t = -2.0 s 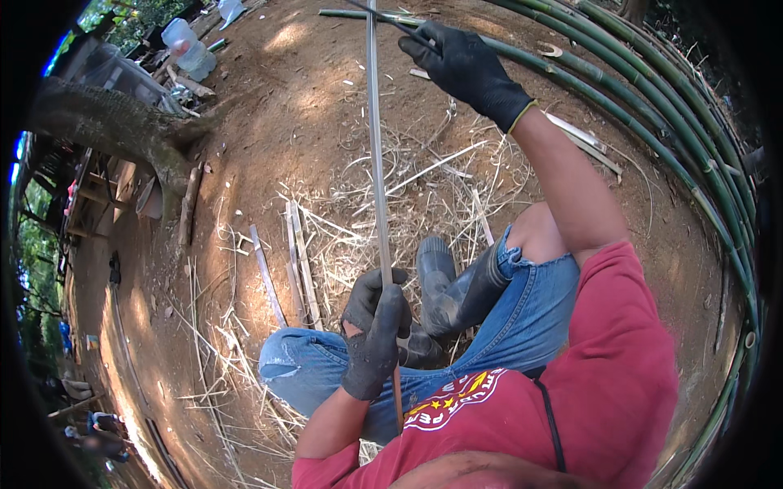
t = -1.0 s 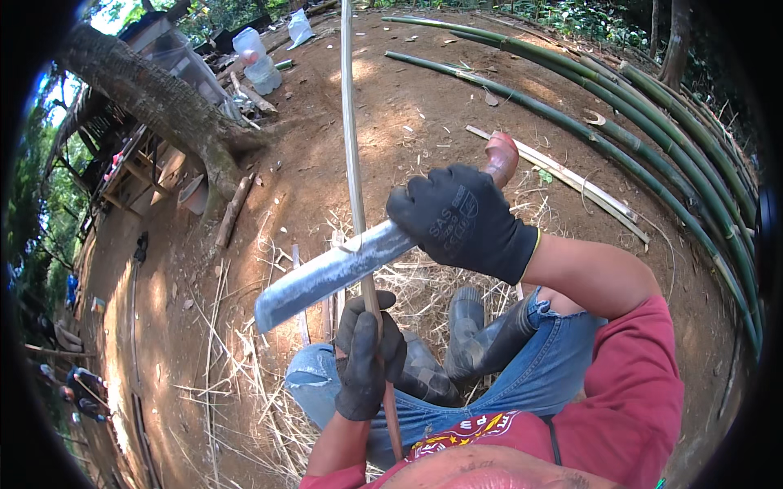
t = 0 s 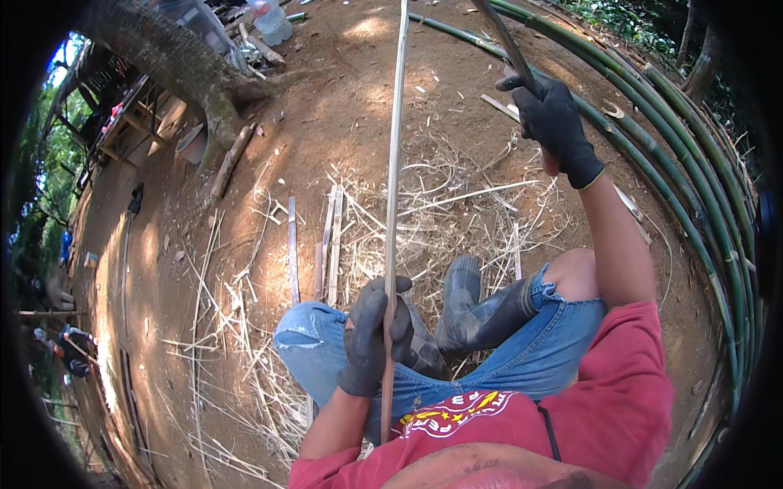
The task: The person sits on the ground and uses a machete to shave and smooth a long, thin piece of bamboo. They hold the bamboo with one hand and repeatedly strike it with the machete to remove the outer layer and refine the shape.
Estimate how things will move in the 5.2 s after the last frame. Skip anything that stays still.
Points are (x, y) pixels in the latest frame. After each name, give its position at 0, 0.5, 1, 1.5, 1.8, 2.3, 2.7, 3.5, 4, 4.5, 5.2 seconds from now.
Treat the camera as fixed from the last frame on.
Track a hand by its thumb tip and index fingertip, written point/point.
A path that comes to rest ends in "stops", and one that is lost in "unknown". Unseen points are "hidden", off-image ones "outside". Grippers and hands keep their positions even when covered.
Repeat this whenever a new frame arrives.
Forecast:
machete with reddish-brown handle: (516, 59) (375, 316) (382, 277) (389, 270) (381, 279) (418, 147) (474, 119) (540, 110) (447, 104) (379, 276) (455, 47)
long thin bamboo strip: (391, 220) (379, 279) (378, 262) (385, 247) (378, 247) (391, 252) (422, 260) (390, 224) (397, 224) (382, 219) (414, 224)
left hand: (377, 289)/(407, 282) (367, 287)/(373, 267) (362, 281)/(378, 264) (361, 280)/(389, 262) (359, 282)/(379, 258) (375, 277)/(394, 257) (397, 312)/(416, 303) (365, 344)/(399, 323) (382, 300)/(402, 275) (368, 293)/(378, 273) (385, 345)/(408, 325)
right hand: (520, 92)/(508, 90) (412, 304)/(396, 281) (416, 256)/(413, 243) (422, 256)/(424, 247) (412, 266)/(411, 252) (456, 152)/(455, 151) (496, 126)/(495, 128) (536, 123)/(537, 130) (468, 143)/(477, 158) (387, 300)/(417, 259) (468, 58)/(497, 63)

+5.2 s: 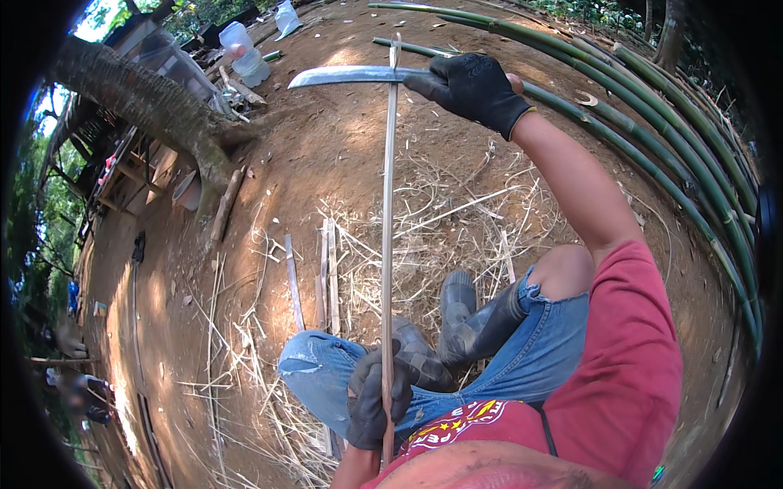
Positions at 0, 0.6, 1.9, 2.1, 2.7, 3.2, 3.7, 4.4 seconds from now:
machete with reddish-brown handle: (401, 76) (383, 172) (380, 120) (367, 288) (382, 137) (509, 63) (371, 320) (479, 48)
long thin bamboo strip: (387, 251) (356, 259) (375, 243) (369, 250) (366, 261) (380, 262) (375, 245) (402, 255)
left hand: (374, 364)/(395, 344) (356, 311)/(369, 293) (369, 336)/(386, 316) (358, 307)/(377, 300) (359, 327)/(378, 304) (373, 343)/(390, 325) (382, 335)/(384, 317) (386, 393)/(404, 365)
right hand: (414, 84)/(445, 82) (418, 193)/(444, 199) (404, 143)/(443, 134) (384, 304)/(413, 261) (405, 154)/(439, 133) (512, 62)/(518, 100) (394, 328)/(409, 283) (482, 51)/(509, 66)

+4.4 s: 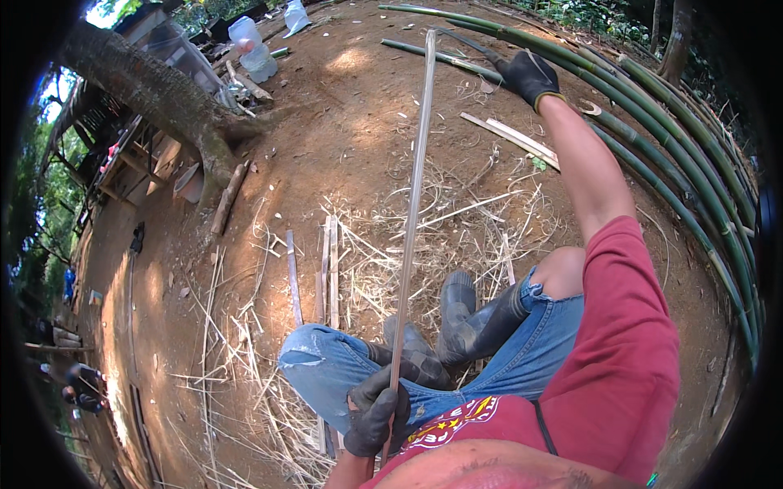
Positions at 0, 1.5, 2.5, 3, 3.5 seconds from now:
machete with reddish-brown handle: (489, 55) (573, 80) (532, 88) (509, 115) (427, 199)
long thin bamboo strip: (409, 251) (442, 272) (310, 297) (250, 312) (351, 249)
left hand: (389, 386)/(405, 360) (422, 365)/(427, 348) (317, 375)/(343, 357) (247, 303)/(260, 290) (326, 255)/(317, 251)
right hand: (492, 58)/(517, 74) (557, 74)/(564, 79) (532, 97)/(536, 91) (508, 124)/(511, 124) (457, 189)/(455, 173)

